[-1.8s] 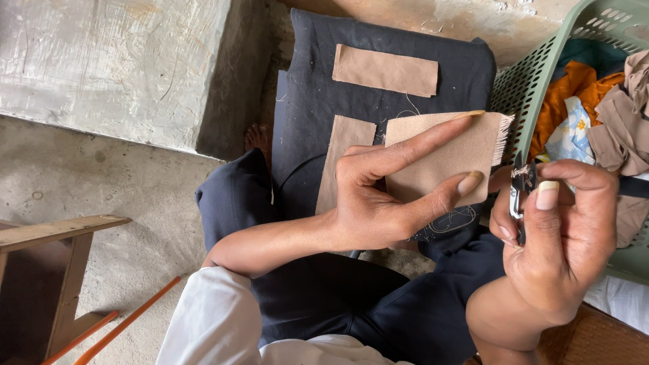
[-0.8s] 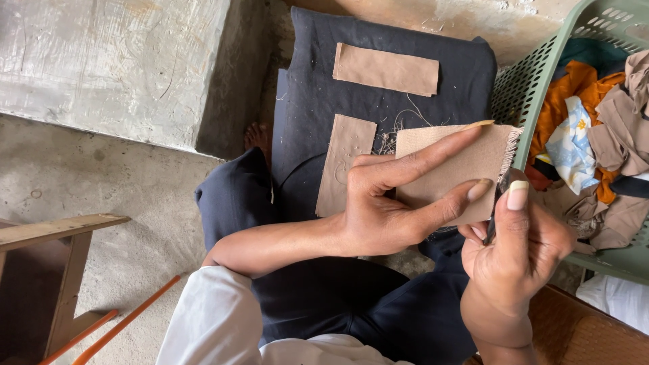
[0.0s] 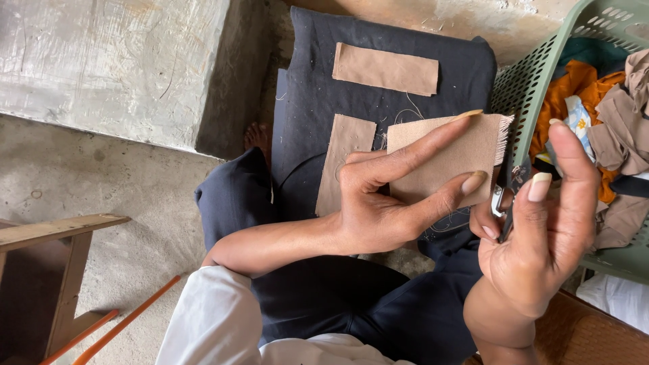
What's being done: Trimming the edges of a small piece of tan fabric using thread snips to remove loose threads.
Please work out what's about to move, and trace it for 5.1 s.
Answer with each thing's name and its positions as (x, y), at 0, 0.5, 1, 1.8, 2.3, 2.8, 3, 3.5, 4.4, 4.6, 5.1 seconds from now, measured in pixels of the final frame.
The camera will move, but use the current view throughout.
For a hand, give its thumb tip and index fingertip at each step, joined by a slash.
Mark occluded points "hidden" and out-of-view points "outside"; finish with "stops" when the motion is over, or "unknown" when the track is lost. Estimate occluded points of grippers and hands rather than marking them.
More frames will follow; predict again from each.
tan fabric piece with frayed edge: (447, 162) (453, 170) (456, 171) (455, 171) (455, 171) (455, 172) (455, 172) (455, 172) (456, 173) (456, 173) (464, 177)
black metal thread snips: (508, 200) (498, 198) (496, 197) (495, 197) (495, 197) (494, 196) (495, 194) (495, 195) (495, 193) (502, 192) (503, 190)
left hand: (471, 183)/(457, 117) (473, 188)/(464, 120) (476, 189)/(468, 123) (477, 192)/(468, 123) (477, 191)/(470, 122) (477, 193)/(467, 122) (476, 193)/(466, 123) (476, 193)/(468, 122) (479, 195)/(469, 122) (475, 191)/(467, 123) (478, 203)/(480, 130)
right hand: (537, 178)/(553, 127) (516, 184)/(499, 233) (508, 183)/(491, 231) (509, 183)/(485, 235) (509, 187)/(485, 237) (507, 184)/(483, 237) (504, 185)/(484, 234) (506, 185)/(484, 236) (505, 182)/(484, 230) (520, 183)/(498, 233) (516, 181)/(493, 236)

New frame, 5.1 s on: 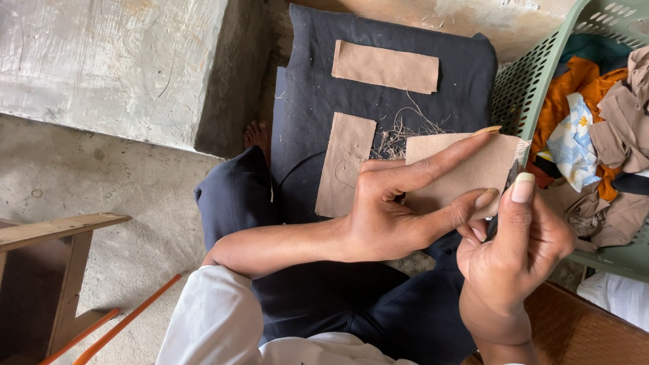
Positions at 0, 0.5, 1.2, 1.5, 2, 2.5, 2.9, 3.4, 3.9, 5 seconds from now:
tan fabric piece with frayed edge: (465, 177) (465, 178) (466, 180) (466, 180) (451, 163) (451, 178) (454, 183) (452, 188) (450, 193) (447, 195)
black metal thread snips: (505, 191) (504, 189) (506, 188) (506, 188) (522, 183) (531, 215) (545, 206) (540, 199) (512, 204) (502, 206)
left hand: (480, 205)/(482, 130) (478, 202)/(480, 133) (479, 207)/(478, 140) (478, 206)/(479, 139) (468, 184)/(463, 118) (466, 183)/(459, 111) (471, 187)/(475, 134) (476, 195)/(485, 141) (475, 201)/(474, 141) (472, 195)/(473, 135)
right hand: (518, 182)/(495, 237) (518, 182)/(488, 233) (520, 182)/(491, 236) (519, 181)/(487, 232) (487, 193)/(487, 180) (482, 196)/(504, 201) (506, 180)/(502, 192) (510, 196)/(510, 176) (535, 194)/(526, 245) (516, 189)/(519, 244)

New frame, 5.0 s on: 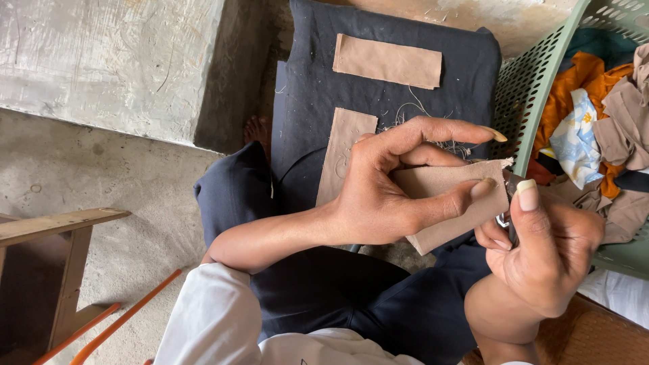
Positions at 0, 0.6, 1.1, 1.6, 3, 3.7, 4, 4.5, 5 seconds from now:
black metal thread snips: (509, 206) (510, 204) (508, 205) (508, 205) (508, 206) (509, 203) (509, 201) (509, 198) (505, 193)
left hand: (480, 195)/(482, 133) (478, 199)/(482, 133) (479, 198)/(483, 134) (478, 198)/(483, 133) (481, 197)/(483, 134) (482, 204)/(490, 137) (481, 204)/(489, 137) (484, 203)/(493, 138) (477, 173)/(484, 165)
right hand: (523, 189)/(526, 245) (522, 187)/(522, 249) (519, 186)/(522, 249) (516, 189)/(524, 249) (517, 183)/(518, 249) (519, 186)/(514, 249) (517, 184)/(517, 250) (519, 183)/(514, 248) (516, 178)/(500, 242)

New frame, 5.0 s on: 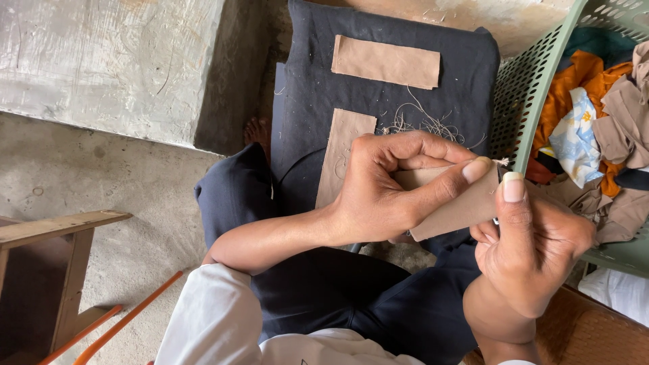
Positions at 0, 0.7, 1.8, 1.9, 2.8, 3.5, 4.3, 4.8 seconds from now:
black metal thread snips: (500, 193) (500, 194) (499, 192) (499, 192) (522, 190) (518, 200) (503, 196) (499, 196)
left hand: (471, 174)/(479, 165) (473, 185)/(480, 171) (475, 184)/(480, 172) (475, 184)/(477, 172) (476, 181)/(485, 169) (480, 184)/(490, 173) (476, 178)/(483, 172) (472, 178)/(482, 167)
right hand: (511, 178)/(496, 242) (511, 183)/(501, 247) (512, 182)/(499, 249) (513, 181)/(500, 247) (528, 190)/(499, 161) (538, 188)/(501, 159) (516, 185)/(492, 234) (513, 182)/(494, 235)

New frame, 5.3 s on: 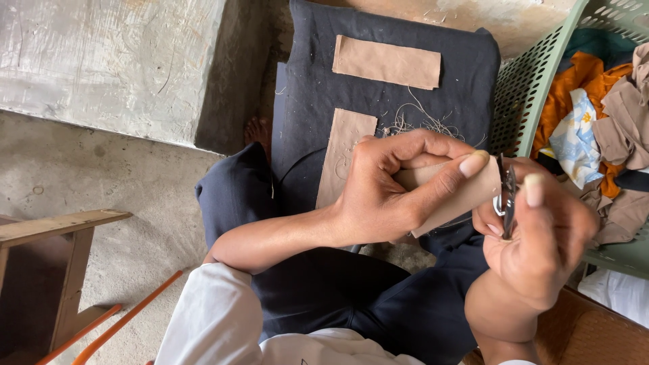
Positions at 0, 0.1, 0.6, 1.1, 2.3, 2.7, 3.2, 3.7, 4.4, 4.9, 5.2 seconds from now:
tan fabric piece with frayed edge: (452, 195) (448, 188) (435, 159) (449, 147) (473, 162) (458, 143) (449, 148) (450, 151) (438, 139) (423, 122) (417, 117)
black metal thread snips: (506, 195) (504, 191) (538, 193) (555, 191) (580, 170) (552, 194) (536, 208) (541, 208) (538, 217) (558, 216) (553, 216)
left hand: (470, 170)/(483, 162) (467, 162)/(475, 151) (421, 97)/(419, 93) (432, 112)/(423, 53) (478, 187)/(485, 84) (469, 168)/(483, 151) (469, 171)/(475, 133) (477, 185)/(477, 127) (473, 176)/(447, 78) (461, 156)/(396, 40) (456, 149)/(387, 38)
right hand: (524, 185)/(490, 190) (484, 203)/(487, 171) (487, 188)/(508, 175) (506, 173)/(527, 173) (551, 150)/(522, 172) (494, 187)/(503, 171) (481, 187)/(491, 187) (502, 196)/(500, 208) (485, 205)/(499, 205) (507, 196)/(512, 195) (500, 211)/(512, 196)

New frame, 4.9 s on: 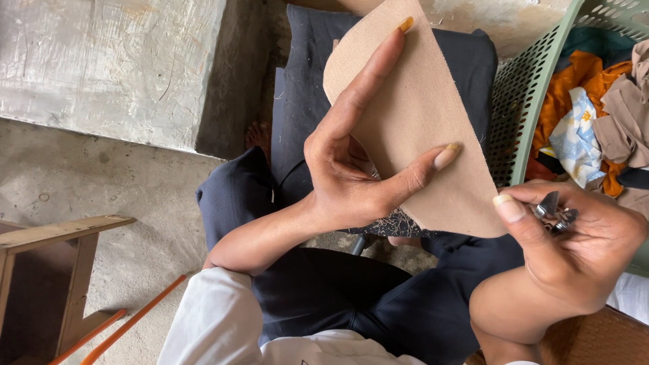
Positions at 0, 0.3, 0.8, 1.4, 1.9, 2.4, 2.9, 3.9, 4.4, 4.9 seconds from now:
tan fabric piece with frayed edge: (416, 122) (410, 117) (411, 116) (423, 133) (428, 133) (475, 176) (544, 153) (486, 133) (493, 87) (444, 118)
black metal thread snips: (554, 213) (548, 213) (557, 208) (543, 218) (535, 220) (576, 192) (599, 191) (639, 189) (613, 172) (568, 196)
left hand: (452, 154)/(385, 41) (448, 147)/(376, 39) (452, 156)/(371, 42) (461, 180)/(406, 66) (464, 178)/(414, 72) (460, 226)/(454, 75) (458, 198)/(442, 193) (408, 93)/(405, 38) (391, 81)/(434, 96) (457, 151)/(440, 149)
right hand: (503, 194)/(508, 193) (496, 209)/(508, 194) (521, 192)/(513, 194) (495, 201)/(504, 209) (489, 204)/(501, 212) (511, 164)/(509, 210) outside/(633, 146) (577, 176)/(595, 166) (544, 140)/(551, 152) (506, 169)/(499, 180)

